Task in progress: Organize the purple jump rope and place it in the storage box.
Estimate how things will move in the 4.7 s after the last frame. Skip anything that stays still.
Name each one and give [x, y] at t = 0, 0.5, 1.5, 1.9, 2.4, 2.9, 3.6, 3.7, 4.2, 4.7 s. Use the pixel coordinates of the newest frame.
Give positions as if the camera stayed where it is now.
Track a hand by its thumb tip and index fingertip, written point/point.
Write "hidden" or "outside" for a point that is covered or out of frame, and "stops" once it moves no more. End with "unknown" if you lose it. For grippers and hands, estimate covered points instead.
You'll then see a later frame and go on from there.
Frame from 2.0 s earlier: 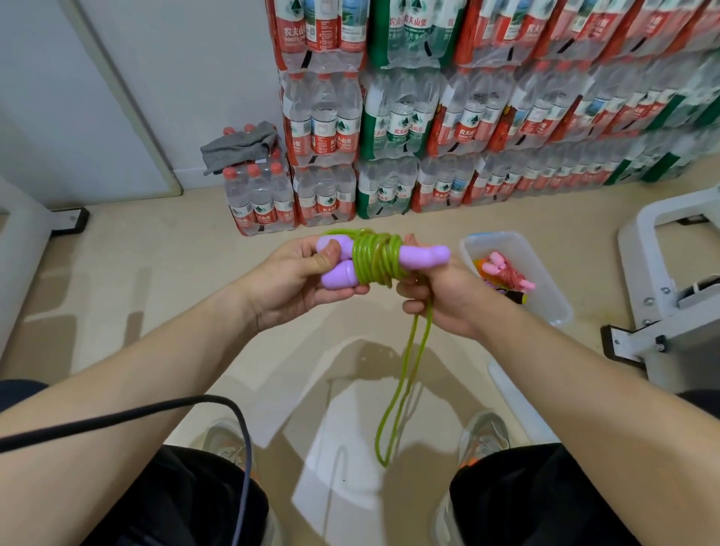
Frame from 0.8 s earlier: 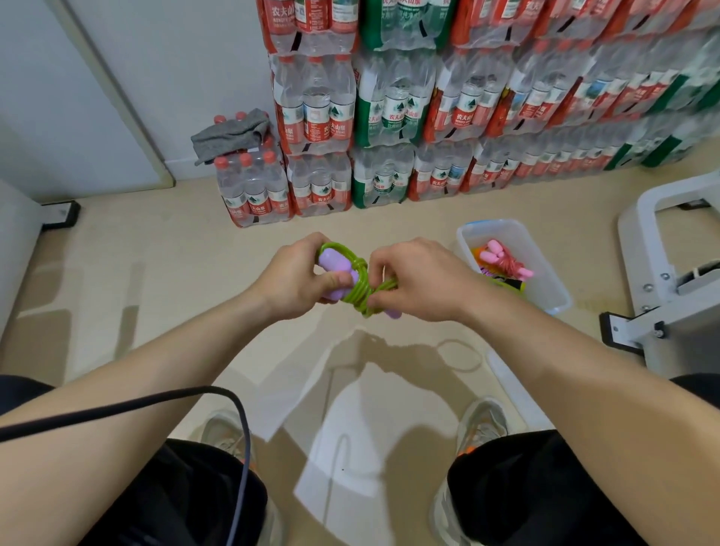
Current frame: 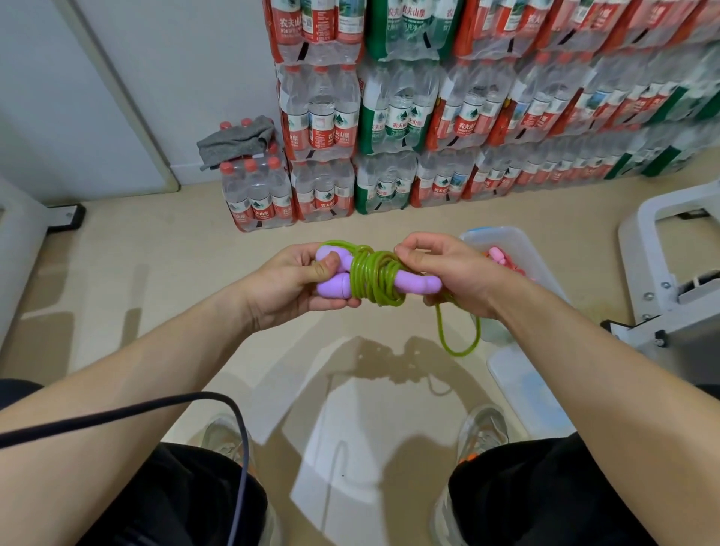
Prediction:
green jump rope with purple handles: [375, 277] [378, 270] [354, 234] [344, 209] [341, 218] [333, 222] [342, 244] [346, 244] [357, 255] [370, 276]
left hand: [344, 258]/[360, 266] [346, 251]/[362, 257] [320, 225]/[334, 233] [307, 201]/[323, 216] [308, 208]/[321, 221] [299, 216]/[314, 226] [343, 236]/[325, 234] [346, 236]/[329, 232] [351, 248]/[340, 240] [366, 266]/[349, 261]
right hand: [391, 251]/[401, 263] [406, 253]/[411, 257] [395, 240]/[393, 217] [378, 241]/[379, 265] [382, 251]/[378, 197] [379, 254]/[358, 207] [369, 276]/[349, 268] [357, 282]/[350, 273] [361, 240]/[358, 229] [369, 208]/[376, 258]

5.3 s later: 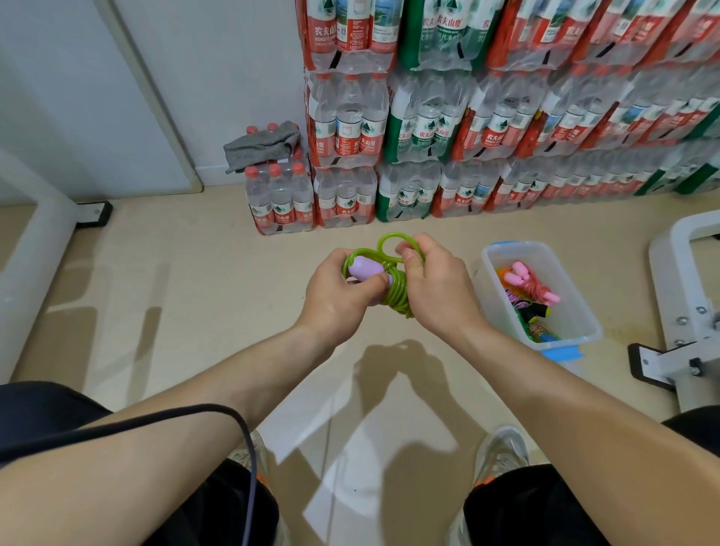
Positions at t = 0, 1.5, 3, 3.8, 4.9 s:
green jump rope with purple handles: [390, 281] [380, 298] [382, 307] [406, 304] [418, 324]
left hand: [386, 278]/[371, 270] [367, 256]/[369, 276] [363, 277]/[368, 280] [385, 274]/[390, 283] [388, 285]/[382, 294]
right hand: [407, 247]/[400, 260] [379, 260]/[380, 266] [383, 262]/[379, 289] [397, 257]/[398, 278] [383, 271]/[381, 306]

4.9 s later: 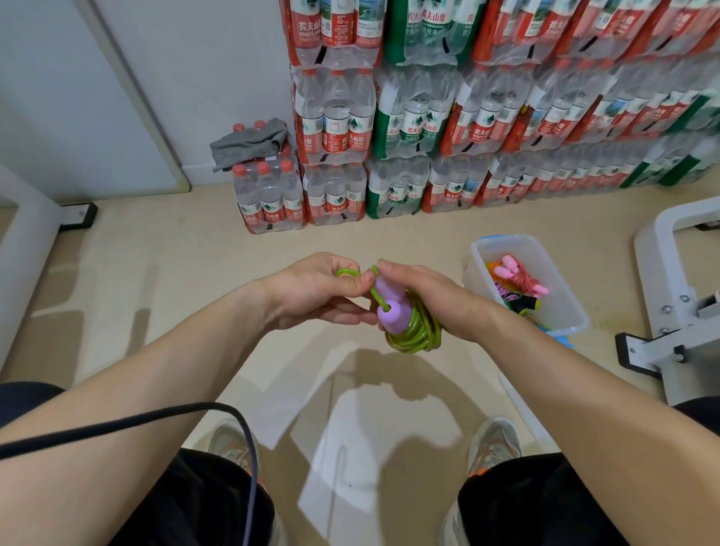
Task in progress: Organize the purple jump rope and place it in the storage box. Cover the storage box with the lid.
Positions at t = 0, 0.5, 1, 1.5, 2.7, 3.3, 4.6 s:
green jump rope with purple handles: [406, 317] [405, 294] [396, 286] [394, 303] [442, 273] [523, 285] [474, 278]
clear plastic storage box with blue latches: [526, 287] [526, 287] [526, 287] [526, 287] [526, 287] [526, 287] [449, 298]
left hand: [376, 279]/[370, 289] [378, 285]/[363, 287] [365, 239]/[364, 265] [384, 261]/[355, 279] [421, 251]/[428, 292] [511, 274]/[511, 276] [464, 339]/[444, 328]
right hand: [370, 265]/[369, 300] [368, 309]/[391, 294] [366, 300]/[395, 288] [369, 330]/[396, 298] [414, 275]/[444, 285] [518, 285]/[516, 280] [498, 331]/[513, 316]

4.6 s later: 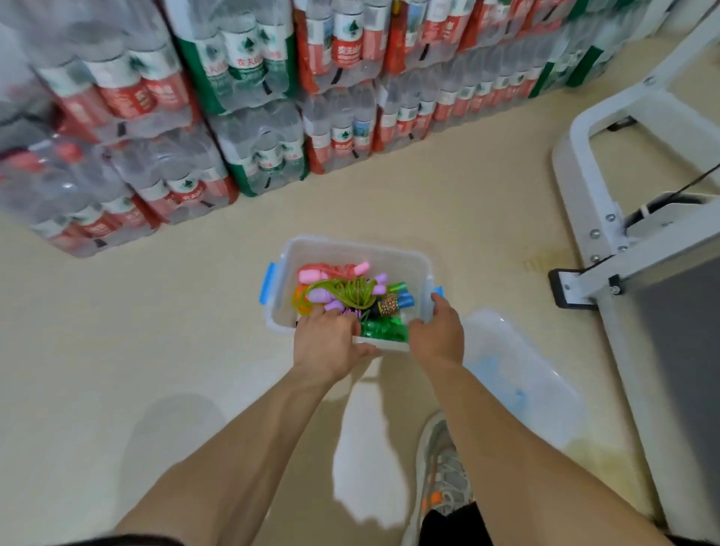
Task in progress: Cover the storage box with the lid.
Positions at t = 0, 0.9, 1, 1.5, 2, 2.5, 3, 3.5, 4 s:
clear plastic storage box with blue latches: [350, 294] [278, 304] [278, 304] [278, 304] [278, 304] [278, 304] [274, 307] [275, 306] [250, 284]
clear plastic lid with blue handle: [518, 383] [518, 383] [531, 369] [503, 344] [360, 272] [250, 306] [248, 293] [248, 291] [218, 265]
left hand: [376, 346]/[352, 335] [463, 356]/[454, 325] [466, 359]/[449, 326] [445, 300]/[441, 306] [240, 261]/[246, 242] [193, 313]/[187, 300] [193, 299]/[181, 294] [197, 301]/[187, 316] [170, 298]/[171, 306]
right hand: [418, 321]/[433, 294] [527, 395]/[550, 407] [527, 401]/[561, 419] [507, 364]/[509, 384] [468, 256]/[449, 273] [353, 293]/[353, 283] [346, 275]/[356, 285] [342, 274]/[358, 285] [327, 264]/[331, 249]

